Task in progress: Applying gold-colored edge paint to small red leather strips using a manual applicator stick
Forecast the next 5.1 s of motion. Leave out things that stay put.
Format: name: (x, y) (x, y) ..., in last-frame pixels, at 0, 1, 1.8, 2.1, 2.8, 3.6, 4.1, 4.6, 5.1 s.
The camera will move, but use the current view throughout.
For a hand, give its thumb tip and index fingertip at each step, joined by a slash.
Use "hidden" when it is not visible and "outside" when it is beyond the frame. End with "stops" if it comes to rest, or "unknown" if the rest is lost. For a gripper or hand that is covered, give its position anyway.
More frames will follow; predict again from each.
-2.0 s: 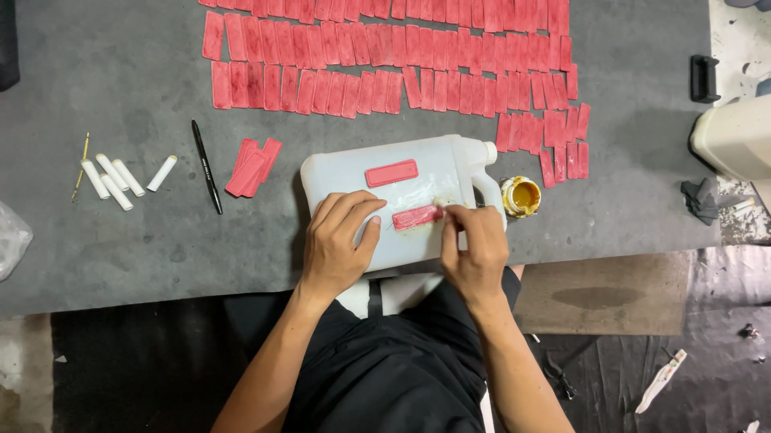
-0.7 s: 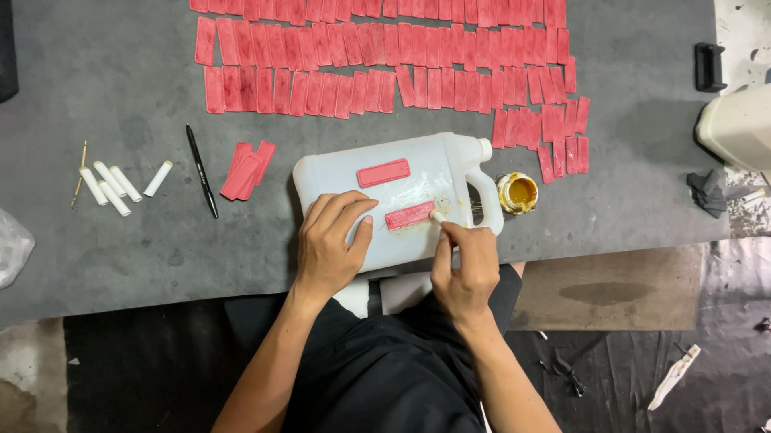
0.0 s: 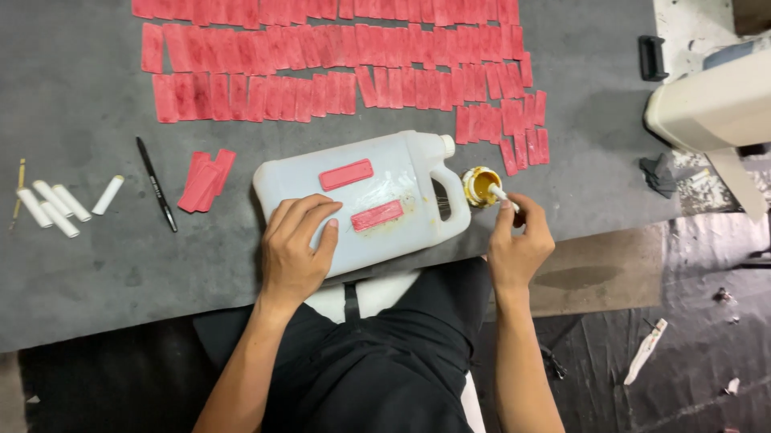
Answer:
white applicator stick: (504, 197) (533, 202) (404, 216) (404, 219) (408, 217) (408, 220) (387, 217) (404, 217) (386, 232)
right hand: (513, 200)/(512, 195) (539, 211)/(536, 205) (409, 223)/(405, 218) (409, 229)/(403, 225) (412, 224)/(405, 220) (413, 227)/(406, 224) (391, 221)/(386, 217) (407, 225)/(402, 221) (392, 236)/(388, 235)

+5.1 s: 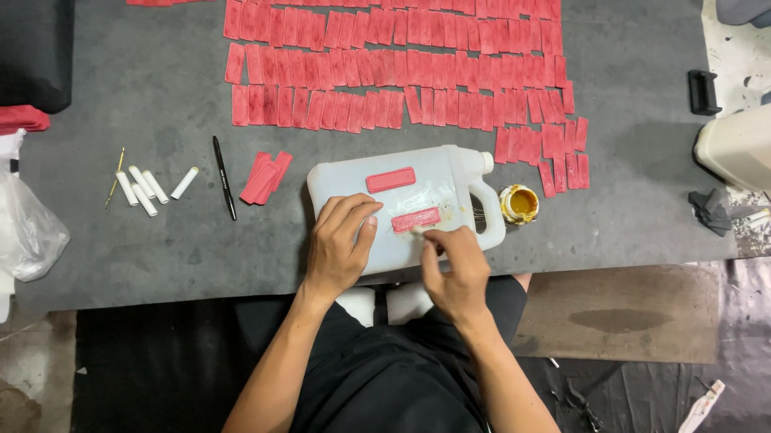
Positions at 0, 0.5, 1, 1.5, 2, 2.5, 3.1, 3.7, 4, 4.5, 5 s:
white applicator stick: (423, 233) (497, 252) (496, 259) (525, 258) (577, 282) (597, 293) (584, 268) (562, 262) (545, 260) (558, 261) (529, 194)
red leather strip: (416, 219) (415, 219) (425, 227) (451, 238) (544, 204) (524, 184) (540, 183) stops
red leather strip: (390, 179) (390, 179) (390, 179) (390, 179) (390, 179) (390, 179) (390, 179) (392, 180) (387, 178) (425, 222) (425, 221)
left hand: (371, 216)/(380, 206) (395, 237)/(396, 219) (411, 236)/(414, 234) (439, 240)/(439, 237) (538, 189)/(540, 193) (533, 167)/(529, 171) (543, 157)/(531, 161) (415, 174)/(414, 156) (389, 192)/(397, 179) (426, 233)/(424, 217) (408, 212)/(409, 199)
right hand: (428, 238)/(424, 236) (506, 256)/(505, 253) (503, 264)/(504, 258) (536, 264)/(531, 260) (585, 290)/(585, 283) (607, 300)/(604, 294) (591, 275)/(590, 269) (573, 269)/(573, 265) (554, 265)/(554, 259) (568, 267)/(570, 261) (530, 196)/(529, 191)

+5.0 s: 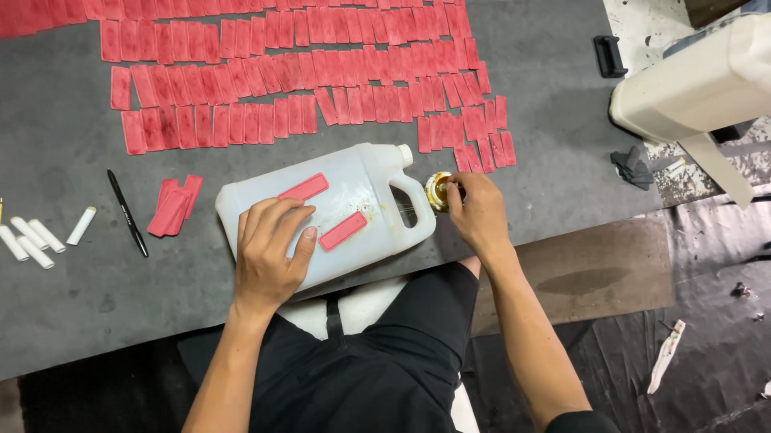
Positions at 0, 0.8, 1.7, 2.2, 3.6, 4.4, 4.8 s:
white applicator stick: (451, 184) (548, 194) (360, 222) (349, 230) (342, 237) (335, 235) (357, 213)
left hand: (311, 226)/(313, 212) (292, 220)/(299, 210) stops
right hand: (451, 185)/(450, 181) (570, 208)/(569, 202) (369, 225)/(365, 220) (356, 232)/(351, 229) (350, 239)/(343, 239) (344, 240)/(337, 238) (365, 216)/(358, 213)

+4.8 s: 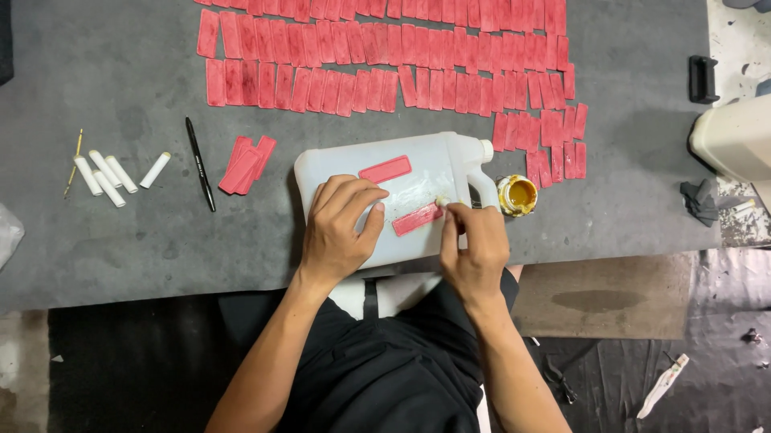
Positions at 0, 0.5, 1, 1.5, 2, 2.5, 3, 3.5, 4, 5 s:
white applicator stick: (446, 206) (445, 210) (452, 215) (448, 216) (446, 214) (399, 268) (496, 240) (507, 250) (513, 254) (510, 256)
red leather strip: (417, 219) (417, 219) (417, 219) (417, 219) (417, 219) (417, 219) (417, 219) (419, 222) (413, 224) (439, 214)
left hand: (378, 202)/(386, 196) (379, 202)/(387, 196) (378, 201)/(386, 195) (379, 201)/(387, 196) (378, 201)/(386, 195) (375, 201)/(386, 192) (394, 243)/(392, 220) (408, 249)/(403, 222) (401, 248)/(396, 228) (430, 214)/(429, 207)
right hand: (453, 210)/(447, 207) (451, 211)/(447, 209) (456, 216)/(454, 217) (455, 221)/(448, 219) (453, 219)/(447, 216) (397, 268)/(391, 266) (507, 245)/(504, 239) (516, 256)/(513, 249) (524, 261)/(518, 253) (520, 262)/(517, 255)

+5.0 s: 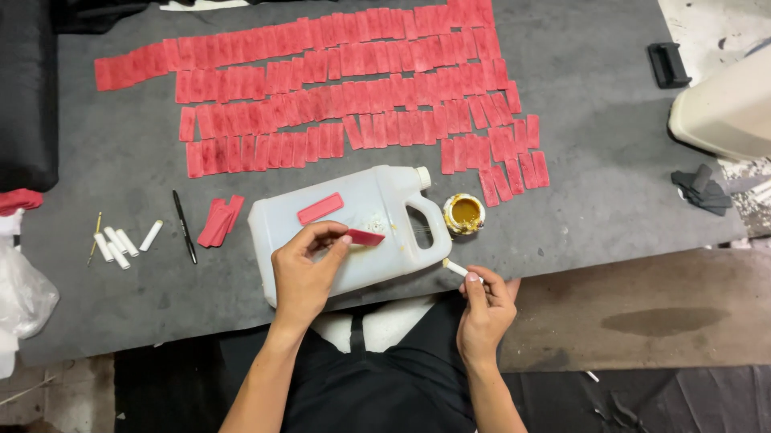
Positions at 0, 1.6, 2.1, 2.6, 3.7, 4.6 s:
white applicator stick: (461, 271) hidden hidden hidden (424, 249) (436, 259)
red leather strip: (360, 237) (183, 95) (187, 99) (168, 90) stops
small stack of red leather strips: (219, 223) (219, 223) (219, 223) (219, 223) (229, 219) (292, 207)
left hand: (347, 238)/(346, 232) (161, 75)/(178, 66) (166, 96)/(175, 84) (133, 92)/(141, 83) (228, 228)/(221, 203) (296, 212)/(299, 189)

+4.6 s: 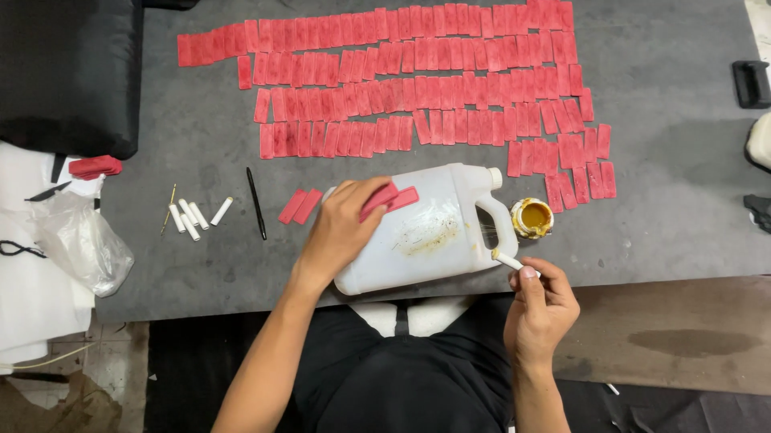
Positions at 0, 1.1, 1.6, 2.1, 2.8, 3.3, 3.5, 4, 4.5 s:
white applicator stick: (513, 263) (525, 275) (525, 274) (524, 272) (533, 272) (548, 220) (546, 215) (561, 248) (564, 231)
small stack of red leather strips: (377, 200) (416, 215) (413, 208) (400, 196) stops
left hand: (381, 205)/(387, 183) (413, 226)/(414, 208) (413, 218)/(412, 201) (429, 241)/(426, 227) (408, 206)/(402, 197) (421, 249)/(419, 243) (414, 246)/(416, 242) (407, 242)/(412, 239) (401, 242)/(406, 241)
right hand: (527, 269)/(525, 263) (539, 282)/(537, 274) (538, 281)/(536, 274) (537, 278)/(536, 272) (546, 278)/(546, 272) (553, 219)/(552, 215) (548, 212)/(549, 208) (569, 242)/(565, 239) (587, 234)/(578, 231)

